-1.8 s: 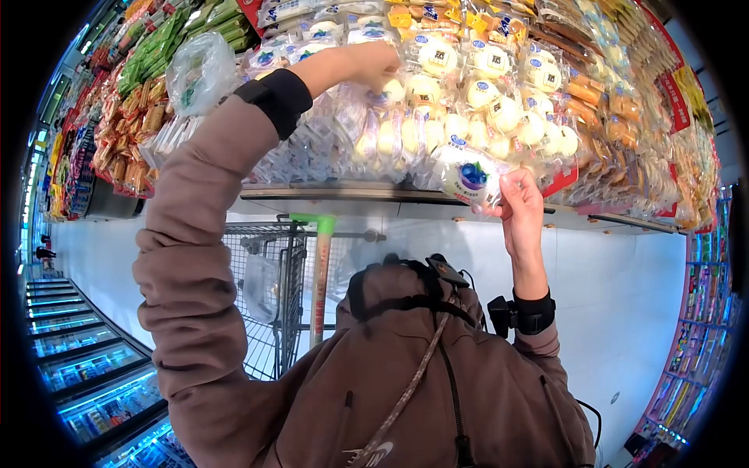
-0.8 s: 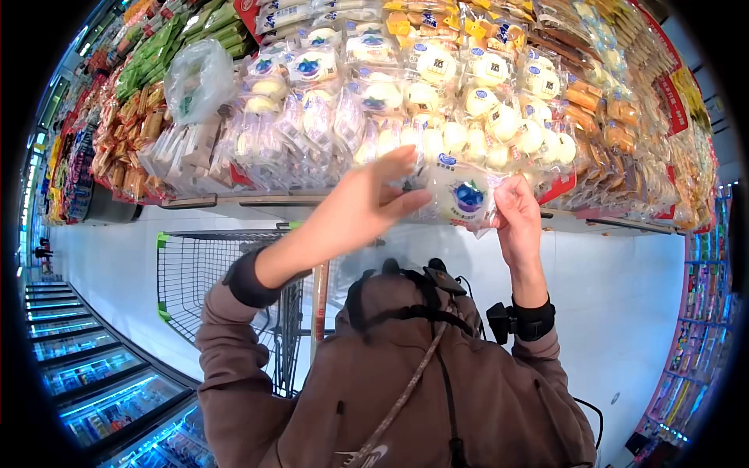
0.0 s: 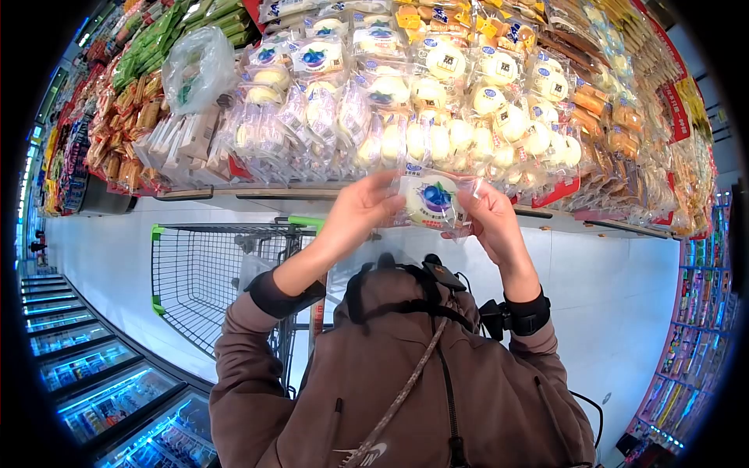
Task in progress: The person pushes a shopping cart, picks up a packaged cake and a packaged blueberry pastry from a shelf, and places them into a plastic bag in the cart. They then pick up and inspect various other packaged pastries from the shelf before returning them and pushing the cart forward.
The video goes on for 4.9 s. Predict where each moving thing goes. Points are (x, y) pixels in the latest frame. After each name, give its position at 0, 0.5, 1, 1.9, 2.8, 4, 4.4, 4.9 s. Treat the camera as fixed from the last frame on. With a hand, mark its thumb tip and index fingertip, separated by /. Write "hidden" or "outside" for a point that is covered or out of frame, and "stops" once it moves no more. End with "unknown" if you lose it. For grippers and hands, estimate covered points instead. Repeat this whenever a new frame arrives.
packaged white blueberry pastry: (433, 199) (431, 202) (434, 203) (375, 122) (377, 127) (379, 115) stops
wire shopping cart with green corners: (220, 275) (220, 275) (220, 275) (220, 275) (220, 275) (220, 275) (220, 275) (251, 296)
left hand: (402, 198)/(398, 172) (398, 199)/(398, 172) (384, 201)/(390, 171) (336, 140)/(344, 117) (339, 140)/(344, 112) (331, 190)/(331, 153) (329, 246)/(309, 219) (312, 358)/(300, 355)
right hand: (462, 192)/(447, 177) (456, 194)/(443, 175) (455, 194)/(439, 169) (371, 137)/(377, 101) (363, 148)/(374, 100) (406, 220)/(382, 196) (446, 236)/(427, 217) (456, 246)/(442, 231)

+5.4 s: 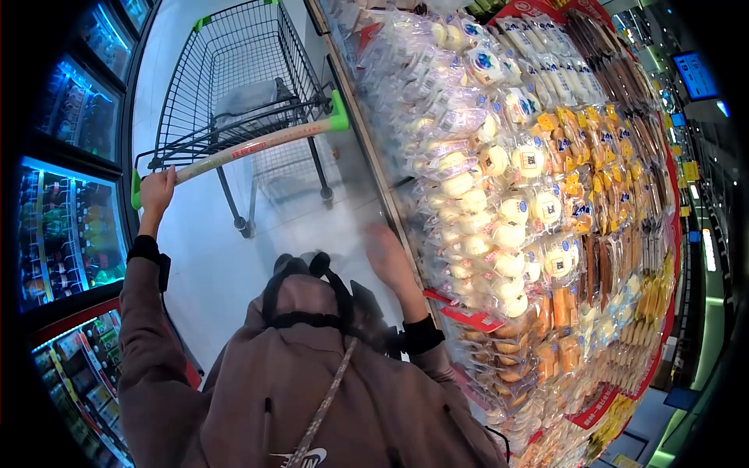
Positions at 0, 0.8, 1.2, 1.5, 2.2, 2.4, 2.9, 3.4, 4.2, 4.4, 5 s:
wire shopping cart with green corners: (240, 94) (213, 133) (225, 165) (234, 187) (258, 200) (262, 200) (259, 197) (254, 202) (266, 177) stops
clear plastic bag with green print: (248, 108) (226, 151) (232, 195) (240, 225) (267, 252) (269, 253) (250, 252) (257, 238) (292, 225) (295, 231) (300, 239)
round golden cake in clear wrapper: hidden (248, 145) (254, 175) (260, 192) (276, 209) (277, 211) (280, 211) (280, 215) (280, 215) (279, 216) (285, 221)
left hand: (173, 166)/(170, 179) (185, 224)/(183, 237) (201, 288)/(198, 299) (216, 322)/(212, 331) (255, 354)/(251, 362) (258, 356)/(255, 363) (255, 360)/(250, 361) (188, 328)/(182, 325) (208, 250)/(204, 246) (228, 231)/(225, 225) (234, 230)/(229, 224)
right hand: (367, 246)/(369, 230) (311, 190)/(312, 171) (321, 236)/(335, 240) (334, 277)/(348, 278) (375, 307)/(382, 308) (379, 307)/(386, 310) (374, 301)/(376, 301) (273, 231)/(278, 227) (271, 220)/(271, 215) (275, 218)/(274, 214) (276, 226)/(277, 218)

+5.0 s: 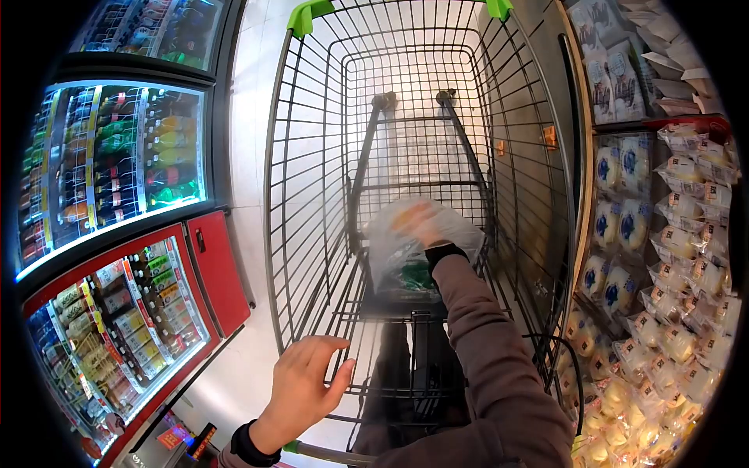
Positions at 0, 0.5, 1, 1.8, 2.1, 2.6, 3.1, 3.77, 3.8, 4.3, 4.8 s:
clear plastic bag with green print: (421, 246) (415, 249) (412, 255) (427, 285) (427, 285) (427, 285) (427, 285) hidden hidden hidden hidden
round golden cake in clear wrapper: (411, 216) (409, 226) (418, 263) outside outside outside outside outside outside outside outside
left hand: (351, 361)/(342, 347) (346, 366)/(340, 352) (326, 430)/(319, 421) outside outside outside outside outside outside outside outside
right hand: (398, 218)/(402, 207) (401, 230)/(401, 216) (418, 271)/(418, 259) outside outside outside outside outside outside outside outside

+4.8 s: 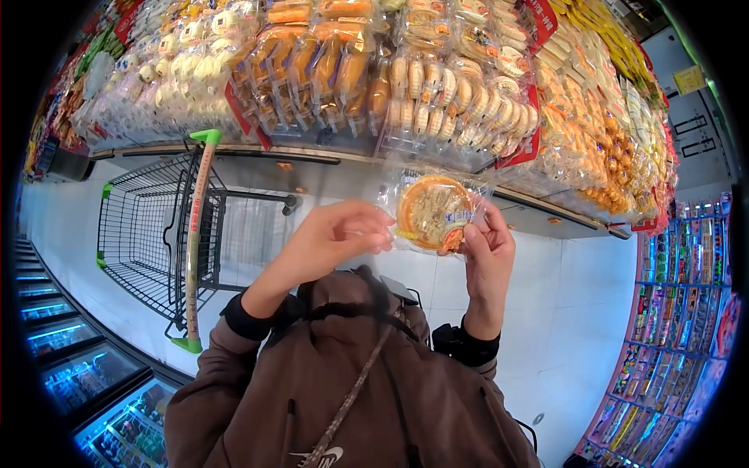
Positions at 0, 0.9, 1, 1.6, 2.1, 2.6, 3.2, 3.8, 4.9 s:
round golden cake in clear wrapper: (437, 212) (439, 223) (442, 222) (430, 233) (428, 236) (431, 237) (430, 255) (432, 210) (435, 216)
left hand: (379, 239)/(386, 225) (386, 246)/(387, 240) (388, 242)/(388, 235) (380, 211)/(390, 196) (378, 214)/(386, 203) (381, 215)/(389, 204) (402, 248)/(409, 229) (407, 235)/(403, 207) (408, 242)/(404, 212)
right hand: (466, 224)/(469, 192) (488, 220)/(484, 220) (489, 220)/(485, 219) (478, 228)/(475, 223) (475, 228)/(471, 223) (477, 230)/(475, 224) (464, 221)/(461, 214) (454, 234)/(460, 198) (455, 239)/(459, 209)

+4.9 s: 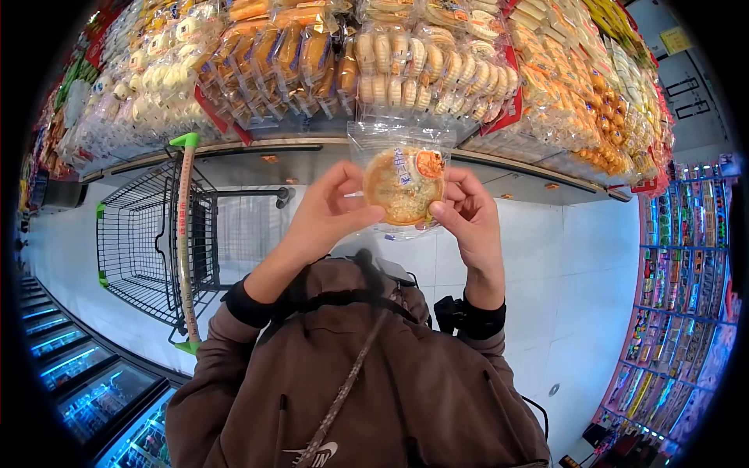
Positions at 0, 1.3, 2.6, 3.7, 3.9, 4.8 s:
round golden cake in clear wrapper: (405, 185) (405, 188) (429, 208) (461, 54) (460, 49) (472, 36)
left hand: (378, 215)/(371, 184) (379, 220)/(371, 191) (409, 219)/(410, 196) (438, 59)/(433, 46) (448, 52)/(436, 44) (456, 39)/(450, 25)
right hand: (430, 207)/(431, 174) (430, 210)/(433, 177) (458, 213)/(458, 183) (474, 60)/(480, 49) (476, 55)/(478, 45) (494, 45)/(490, 36)

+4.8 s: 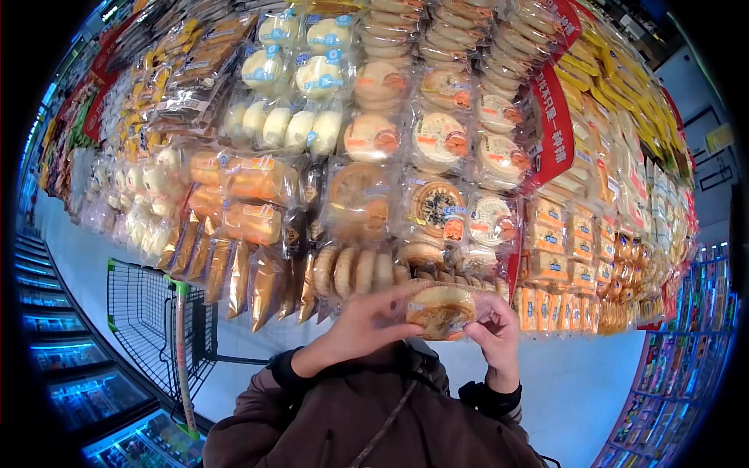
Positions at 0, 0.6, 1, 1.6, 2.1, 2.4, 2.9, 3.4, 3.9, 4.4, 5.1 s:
round golden cake in clear wrapper: (441, 311) (464, 310) (465, 314) (460, 319) (464, 316) (463, 318) (465, 318) (472, 316) (474, 319) (467, 313) (554, 160)
left hand: (413, 327)/(419, 286) (418, 311)/(419, 301) (418, 314)/(421, 302) (416, 316)/(416, 310) (422, 331)/(423, 305) (424, 335)/(424, 313) (420, 335)/(430, 310) (420, 329)/(424, 321) (423, 329)/(425, 324) (419, 320)/(419, 315) (393, 302)/(401, 283)
right hand: (465, 330)/(471, 300) (487, 323)/(489, 294) (487, 328)/(488, 303) (487, 329)/(489, 300) (491, 331)/(489, 300) (492, 327)/(488, 299) (496, 325)/(489, 297) (499, 324)/(497, 297) (503, 334)/(500, 300) (494, 335)/(496, 298) (585, 183)/(571, 167)

